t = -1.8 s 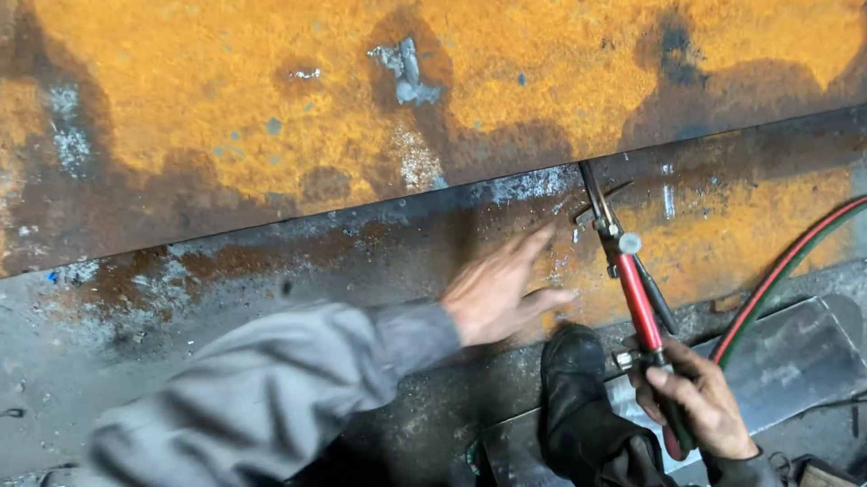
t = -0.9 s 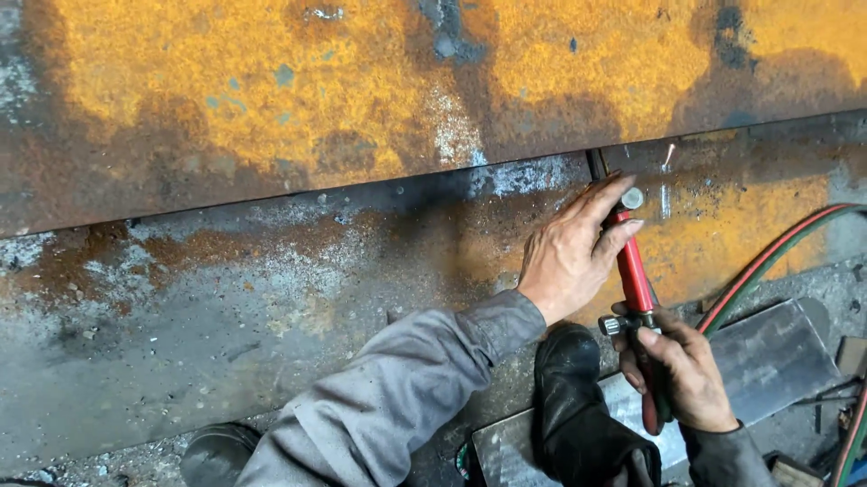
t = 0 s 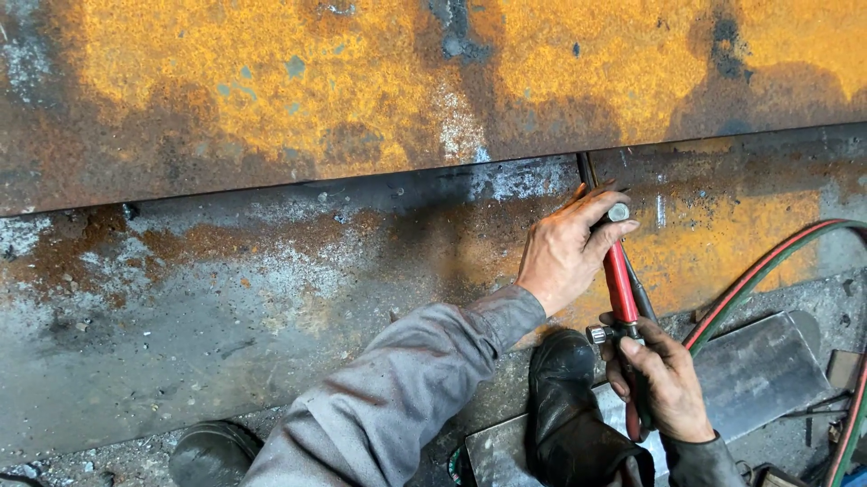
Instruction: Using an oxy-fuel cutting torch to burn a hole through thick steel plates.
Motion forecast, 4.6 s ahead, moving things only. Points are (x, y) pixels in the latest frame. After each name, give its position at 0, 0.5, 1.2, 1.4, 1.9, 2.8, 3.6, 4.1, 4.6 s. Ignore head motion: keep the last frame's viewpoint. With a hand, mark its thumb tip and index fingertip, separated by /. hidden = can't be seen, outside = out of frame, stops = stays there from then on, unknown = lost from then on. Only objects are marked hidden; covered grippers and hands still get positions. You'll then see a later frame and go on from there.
oxy-fuel cutting torch with red handle: (614, 257) (614, 258) (617, 266) (617, 269) (618, 275) (620, 278) (655, 300) (544, 367) (339, 340)
left hand: (629, 226)/(622, 200) (631, 228)/(621, 200) (632, 237)/(621, 208) (633, 243)/(620, 213) (633, 251)/(618, 218) (637, 256)/(618, 223) (664, 287)/(645, 254) (553, 405)/(568, 367) (188, 461)/(208, 388)
right hand: (626, 343)/(606, 321) (627, 344)/(608, 322) (630, 355)/(612, 330) (631, 360)/(613, 337) (635, 369)/(616, 343) (637, 372)/(619, 344) (666, 394)/(664, 365) unknown

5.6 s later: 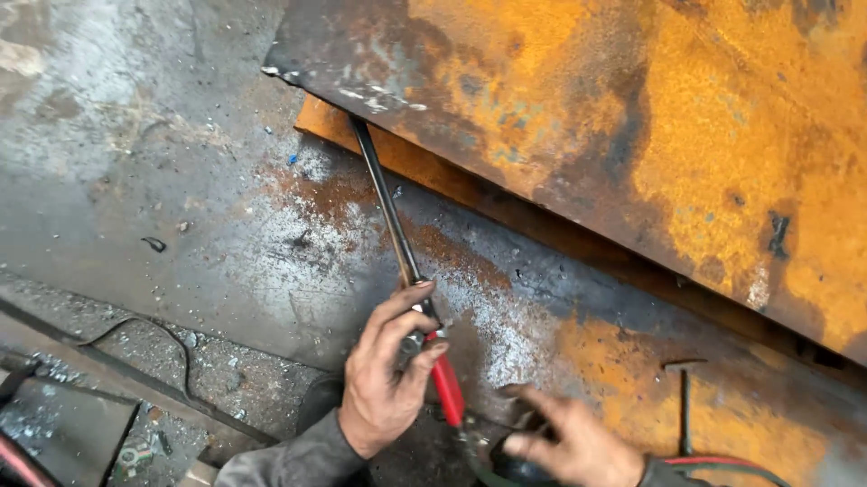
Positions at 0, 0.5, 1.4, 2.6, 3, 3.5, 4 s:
oxy-fuel cutting torch with red handle: (433, 341) (503, 341) (482, 384) (431, 392) (433, 398) (427, 386) (427, 381)
metal chipping hammer: (684, 403) (680, 358) (573, 325) (525, 230) (516, 239) (506, 252) (512, 256)
left hand: (441, 348)/(428, 324) (504, 342)/(497, 327) (493, 386)/(475, 370) (443, 405)/(427, 393) (440, 400)/(426, 389) (439, 390)/(421, 377) (437, 387)/(419, 374)
right hand: (509, 444)/(503, 395) (627, 373)/(631, 367) (600, 353)/(602, 339) (523, 259)/(513, 280) (523, 272)/(517, 293) (511, 293)/(508, 312) (517, 300)/(510, 316)

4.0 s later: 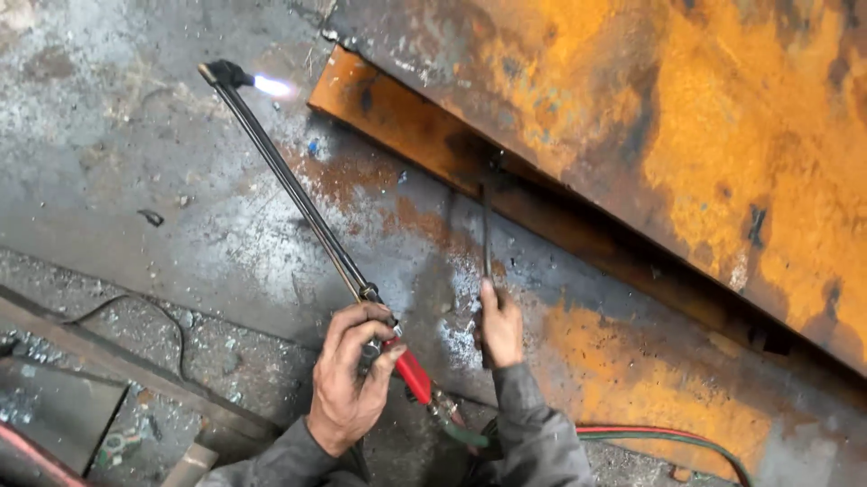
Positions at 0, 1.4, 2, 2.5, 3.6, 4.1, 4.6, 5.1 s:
oxy-fuel cutting torch with red handle: (392, 341) (395, 259) (393, 256) (394, 259) stops
metal chipping hammer: (486, 243) (419, 306) stops
left hand: (401, 349)/(384, 333) (391, 239)/(395, 223) (388, 235)/(393, 229) (388, 241)/(394, 232) (388, 243)/(396, 233) (388, 241)/(396, 240) (387, 240)/(398, 243) (390, 243)/(400, 247)
right hand: (487, 286)/(478, 304) (368, 379)/(401, 344) (368, 375)/(398, 340) (368, 376)/(401, 342) (368, 377)/(399, 345) (370, 374)/(399, 345) (372, 375)/(403, 347) (373, 380)/(404, 351)

